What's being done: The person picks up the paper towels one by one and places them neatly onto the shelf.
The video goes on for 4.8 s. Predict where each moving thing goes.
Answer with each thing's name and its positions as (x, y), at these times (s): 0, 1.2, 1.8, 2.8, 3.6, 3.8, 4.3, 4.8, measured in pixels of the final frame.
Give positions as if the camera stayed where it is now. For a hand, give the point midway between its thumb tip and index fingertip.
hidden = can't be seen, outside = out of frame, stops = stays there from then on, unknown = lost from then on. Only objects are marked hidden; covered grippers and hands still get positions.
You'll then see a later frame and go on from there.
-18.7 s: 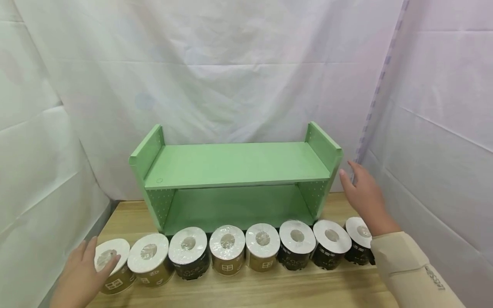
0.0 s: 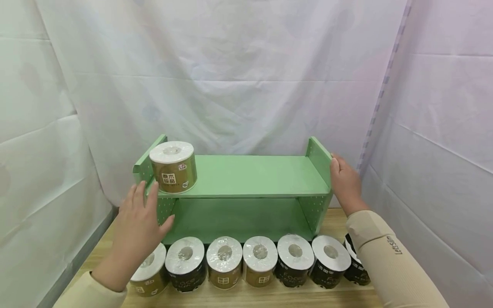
left hand: (161, 201) (154, 239) (144, 252) (138, 267) (140, 271) stops

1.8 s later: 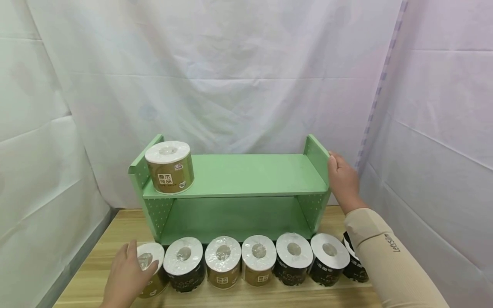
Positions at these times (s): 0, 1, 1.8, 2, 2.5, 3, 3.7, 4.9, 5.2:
gold-wrapped paper roll: (149, 269) (147, 269) (147, 268) (147, 268) (147, 268) (147, 269) (147, 269) (134, 265) (131, 264)
left hand: (141, 254) (135, 269) (138, 273) (138, 274) (138, 273) (139, 271) (139, 270) (123, 269) (119, 268)

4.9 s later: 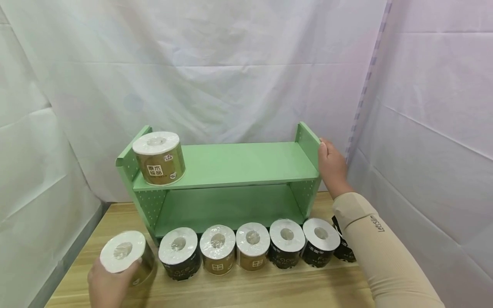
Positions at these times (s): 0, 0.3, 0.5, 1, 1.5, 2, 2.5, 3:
gold-wrapped paper roll: (128, 258) (125, 257) (124, 254) (125, 246) (128, 241) (135, 234) (145, 227) (155, 221)
left hand: (117, 263) (113, 261) (113, 258) (112, 249) (115, 244) (125, 239) (134, 231) (143, 225)

